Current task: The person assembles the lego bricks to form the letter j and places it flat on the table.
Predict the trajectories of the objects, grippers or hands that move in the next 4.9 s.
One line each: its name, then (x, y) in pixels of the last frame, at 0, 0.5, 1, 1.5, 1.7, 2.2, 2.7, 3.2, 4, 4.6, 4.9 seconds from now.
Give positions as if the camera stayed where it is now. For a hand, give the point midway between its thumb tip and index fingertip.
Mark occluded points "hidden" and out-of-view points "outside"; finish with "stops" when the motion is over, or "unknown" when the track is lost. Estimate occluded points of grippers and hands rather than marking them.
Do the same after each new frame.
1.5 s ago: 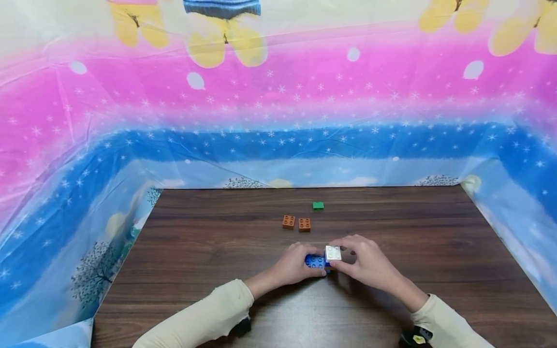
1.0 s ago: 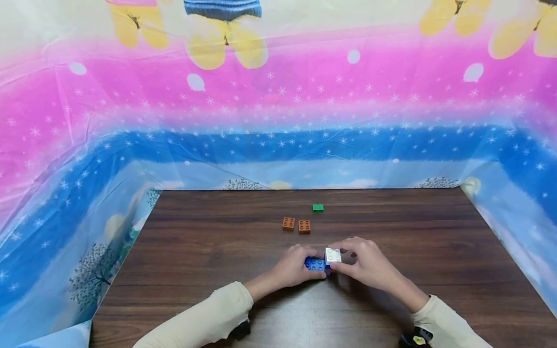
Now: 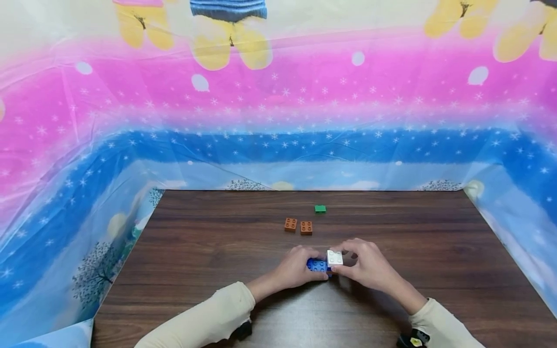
orange lego brick: (306, 227) (306, 227) (306, 227) (306, 227) (306, 227) (306, 227) (306, 227) (306, 227) (307, 227) (314, 227) (318, 226)
right hand: (323, 256) (323, 256) (321, 255) (324, 237) (322, 232) (317, 224) (309, 224) (303, 223) (298, 225) (305, 224) (310, 222)

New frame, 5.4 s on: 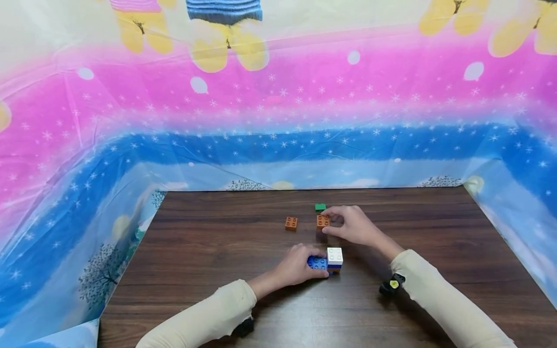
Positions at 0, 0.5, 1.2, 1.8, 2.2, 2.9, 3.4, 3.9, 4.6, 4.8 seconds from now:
orange lego brick: (323, 222) (326, 224) (334, 233) (338, 241) (338, 247) (336, 251) stops
right hand: (315, 220) (318, 223) (324, 231) (329, 240) (328, 245) (327, 248) (326, 249) (327, 250) (324, 248) (324, 242)

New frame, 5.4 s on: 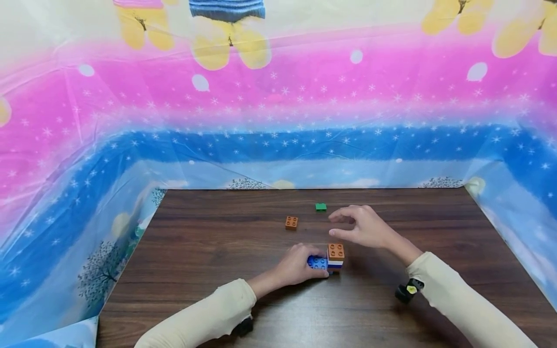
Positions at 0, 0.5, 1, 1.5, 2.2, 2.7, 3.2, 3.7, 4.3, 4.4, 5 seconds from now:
orange lego brick: (292, 222) (292, 222) (292, 222) (292, 222) (292, 222) (293, 223) (302, 220) (311, 217) (320, 216) (321, 217) (329, 226)
right hand: (322, 223) (313, 217) (301, 217) (292, 220) (287, 221) (289, 221) (297, 217) (306, 215) (313, 214) (315, 215) (323, 223)

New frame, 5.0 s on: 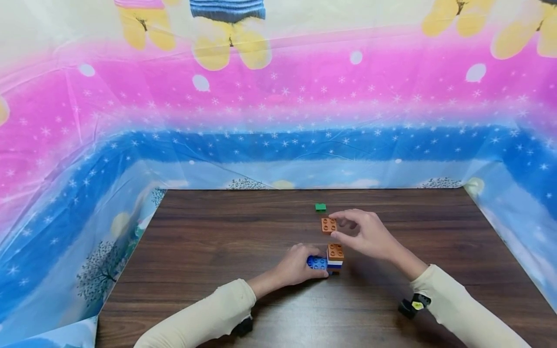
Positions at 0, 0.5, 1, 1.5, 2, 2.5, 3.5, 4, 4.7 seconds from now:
orange lego brick: (329, 225) (337, 235) (338, 243) stops
right hand: (323, 223) (330, 233) (331, 240) (331, 244) stops

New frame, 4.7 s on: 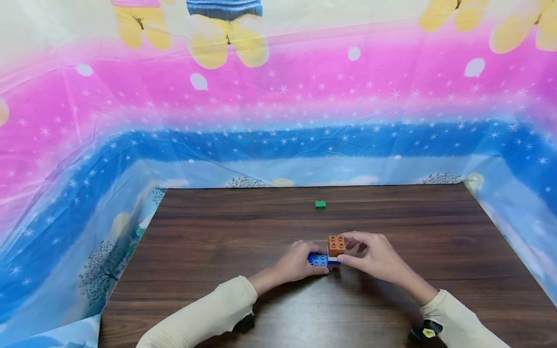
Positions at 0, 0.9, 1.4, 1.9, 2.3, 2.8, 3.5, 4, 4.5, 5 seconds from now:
white lego brick: (333, 259) (333, 259) (333, 255) (333, 244) (331, 237) (329, 232) stops
orange lego brick: (334, 254) (334, 255) (333, 250) (332, 237) (332, 229) (330, 224) stops
orange lego brick: (337, 243) (336, 243) (335, 238) (333, 226) (332, 220) (330, 217) stops
left hand: (321, 256) (304, 257) (303, 254) (302, 249) (301, 245) (300, 242) (300, 240) (300, 241) (302, 240) (304, 242)
right hand: (330, 243) (330, 243) (330, 239) (327, 226) (326, 220) (324, 217) (323, 218) (323, 220) (325, 213) (321, 202)

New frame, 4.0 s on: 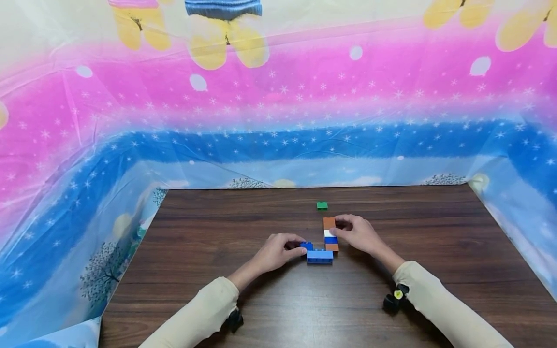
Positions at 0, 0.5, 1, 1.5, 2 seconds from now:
right hand: (325, 222) (326, 214) (323, 203) (315, 203) (319, 205)

